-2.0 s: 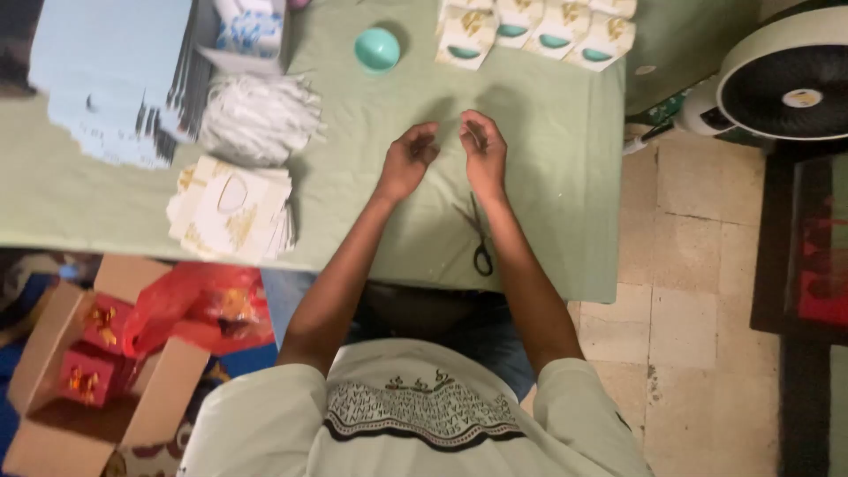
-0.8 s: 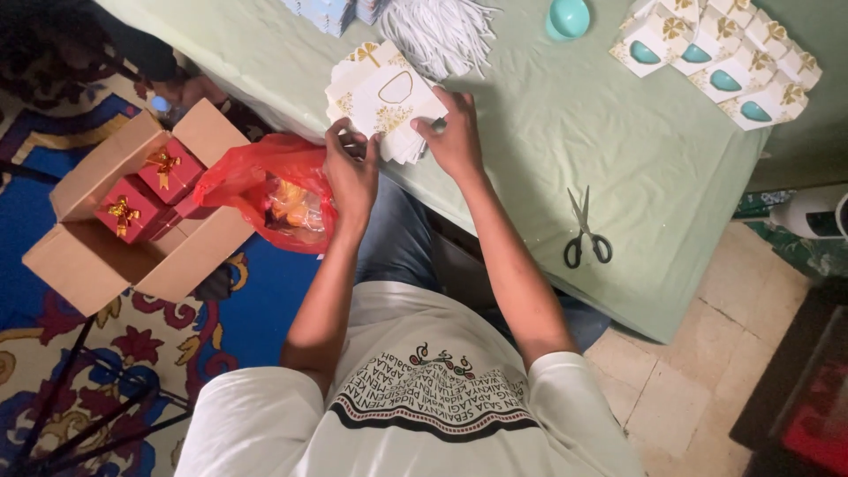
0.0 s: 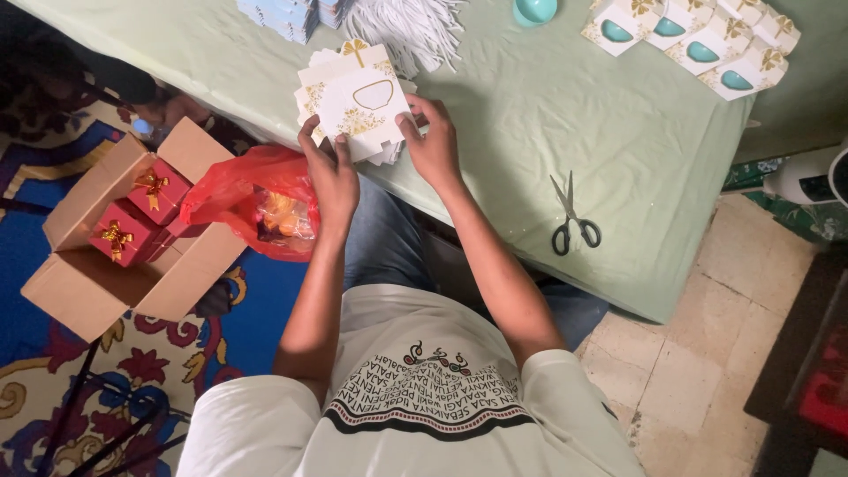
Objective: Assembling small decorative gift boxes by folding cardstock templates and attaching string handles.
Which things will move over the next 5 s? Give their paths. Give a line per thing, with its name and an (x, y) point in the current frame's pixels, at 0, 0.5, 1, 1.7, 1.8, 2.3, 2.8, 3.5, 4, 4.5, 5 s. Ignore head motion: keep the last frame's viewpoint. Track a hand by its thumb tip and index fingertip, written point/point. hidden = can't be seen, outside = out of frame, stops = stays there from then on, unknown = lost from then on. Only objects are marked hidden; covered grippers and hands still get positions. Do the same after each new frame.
white and gold cardstock gift box: (362, 101) (401, 98) (546, 142) (538, 140) (538, 139) (547, 140) (553, 139) (557, 144) (558, 145) (556, 146) (577, 152)
left hand: (339, 138)/(317, 118) (368, 139)/(353, 110) (500, 176)/(491, 118) (492, 174)/(484, 123) (490, 171)/(482, 123) (509, 156)/(493, 132) (513, 171)/(517, 147) (523, 139)/(506, 133) (525, 138)/(511, 145) (521, 141)/(510, 155) (515, 145)/(515, 142)
right hand: (400, 117)/(406, 98) (444, 118)/(453, 105) (505, 179)/(569, 154) (520, 181)/(539, 162) (524, 185)/(541, 162) (534, 186)/(557, 163) (533, 186)/(548, 159) (560, 166)/(554, 157) (549, 155)/(549, 147) (548, 155)/(549, 147) (550, 175)/(564, 138)

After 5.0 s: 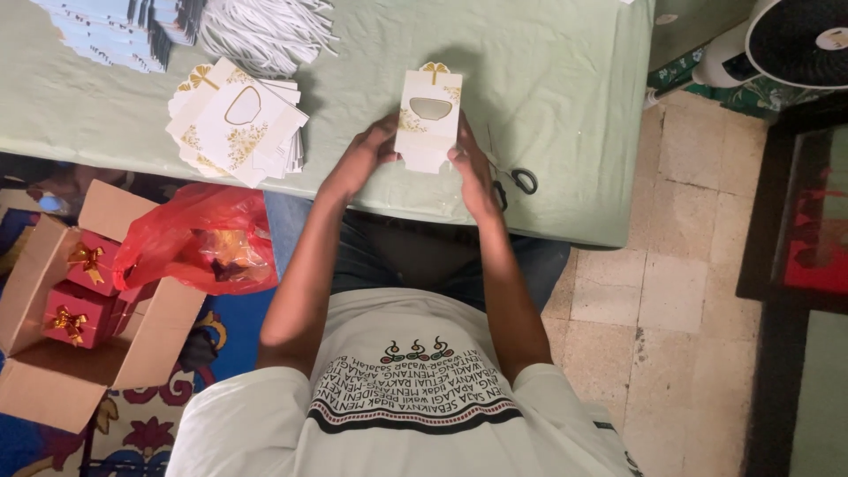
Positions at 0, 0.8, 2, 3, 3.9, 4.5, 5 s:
white and gold cardstock gift box: (429, 118) (444, 136) (419, 140) (425, 137) stops
left hand: (399, 120)/(407, 115) (429, 153)/(410, 144) (401, 149)/(422, 100) (400, 134)/(421, 126) (412, 136)/(406, 137) (405, 135)/(413, 130) (408, 135)/(408, 149)
right hand: (441, 141)/(451, 97) (471, 122)/(465, 118) (437, 142)/(463, 93) (440, 156)/(440, 158) (440, 141)/(452, 146) (440, 143)/(446, 147) (452, 147)/(441, 127)

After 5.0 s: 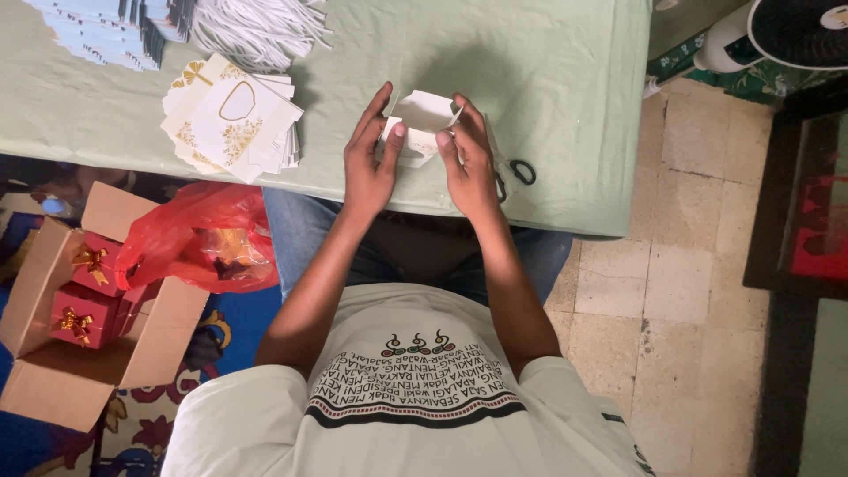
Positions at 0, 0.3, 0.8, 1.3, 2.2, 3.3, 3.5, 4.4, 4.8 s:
white and gold cardstock gift box: (423, 125) (424, 124) (427, 122) (449, 127) (438, 157) (433, 157) (430, 155) (429, 155) (422, 152)
left hand: (400, 126)/(401, 140) (404, 125)/(396, 144) (420, 133)/(399, 100) (452, 170)/(404, 97) (416, 183)/(438, 122) (424, 181)/(406, 149) (430, 173)/(399, 148) (427, 156)/(404, 150) (425, 159)/(402, 148)
right hand: (445, 138)/(434, 118) (436, 135)/(428, 120) (448, 142)/(438, 133) (452, 149)/(481, 114) (474, 153)/(468, 114) (430, 184)/(463, 172) (433, 172)/(458, 174) (448, 157)/(453, 148) (446, 139)/(438, 139)

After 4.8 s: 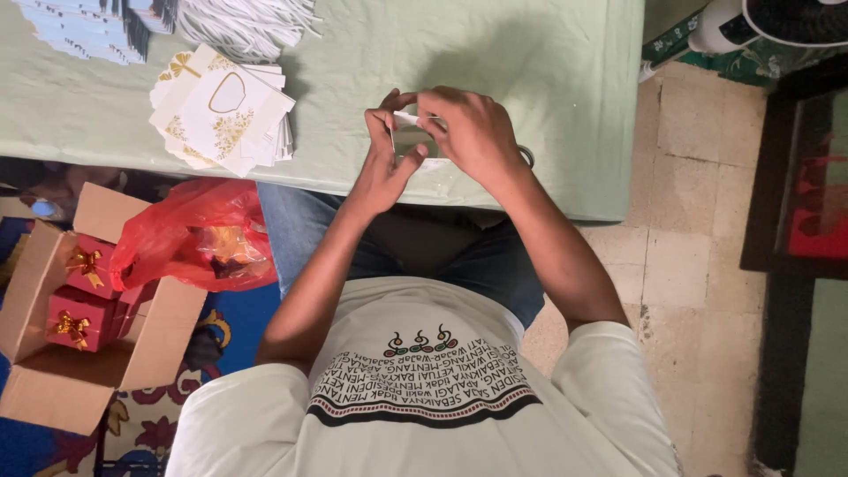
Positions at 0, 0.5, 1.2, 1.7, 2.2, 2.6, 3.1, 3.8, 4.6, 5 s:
white and gold cardstock gift box: (416, 138) (418, 141) (424, 140) (421, 136) (415, 136) (422, 137) (427, 137) (430, 142) (432, 143) (429, 151)
left hand: (419, 144)/(395, 134) (417, 140)/(394, 130) (418, 146)/(396, 119) (435, 153)/(399, 130) (429, 142)/(391, 123) (429, 141)/(398, 133) (421, 136)/(403, 134) (425, 135)/(414, 146) (428, 154)/(424, 149) (418, 155)/(429, 145)
right hand: (440, 124)/(432, 123) (427, 137)/(423, 140) (435, 160)/(431, 131) (430, 157)/(447, 122) (428, 158)/(442, 128) (431, 155)/(446, 139) (440, 140)/(445, 131) (443, 139)/(447, 137) (455, 137)/(449, 132) (439, 155)/(447, 150)

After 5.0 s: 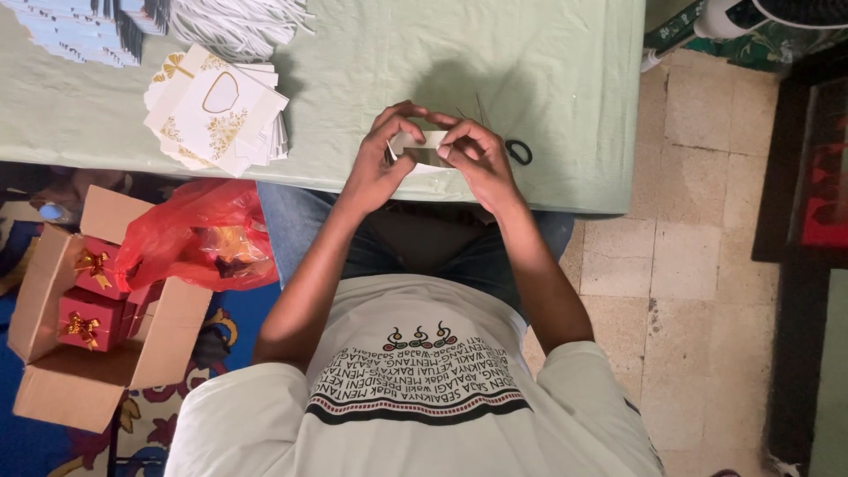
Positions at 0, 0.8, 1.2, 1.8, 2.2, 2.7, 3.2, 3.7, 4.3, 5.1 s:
left hand: (412, 153)/(422, 143) (406, 147)/(417, 134) (413, 141)/(421, 130) (411, 147)/(425, 141) (418, 145)/(430, 141) (419, 136)/(426, 132) (422, 140)/(436, 136) (422, 144)/(438, 145) (418, 149)/(437, 145) (418, 157)/(432, 157)
right hand: (434, 152)/(441, 147) (431, 155)/(432, 142) (433, 163)/(433, 140) (428, 164)/(430, 146) (424, 168)/(434, 146) (425, 172)/(425, 151) (430, 168)/(426, 155) (435, 172)/(435, 158) (422, 181)/(429, 160) (435, 175)/(441, 154)

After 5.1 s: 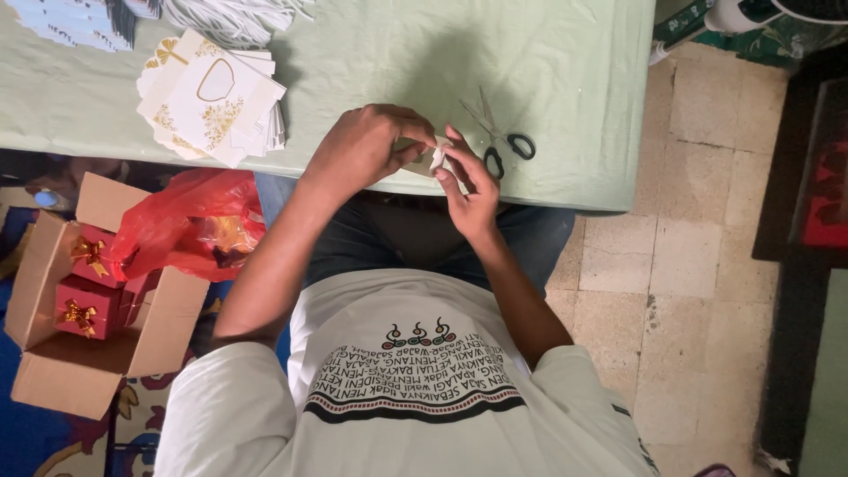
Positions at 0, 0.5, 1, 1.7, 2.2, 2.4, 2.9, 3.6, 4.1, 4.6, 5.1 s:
white and gold cardstock gift box: (424, 155) (422, 155) (423, 112) (438, 95) (435, 106) (434, 108) (435, 107) (434, 109) (442, 112) (452, 111) (452, 106)
left hand: (419, 150)/(434, 151) (410, 146)/(427, 150) (374, 83)/(368, 50) (413, 113)/(403, 96) (418, 110)/(403, 107) (412, 109)/(398, 103) (414, 108)/(408, 99) (430, 122)/(433, 111) (444, 124)/(454, 113) (453, 124)/(457, 99) (456, 122)/(451, 108)
right hand: (437, 169)/(442, 148) (437, 170)/(425, 158) (429, 142)/(450, 123) (429, 146)/(417, 134) (425, 136)/(415, 125) (421, 136)/(429, 118) (419, 136)/(428, 124) (486, 119)/(491, 102) (465, 109)/(469, 92) (464, 108)/(476, 92) (475, 105)/(478, 92)

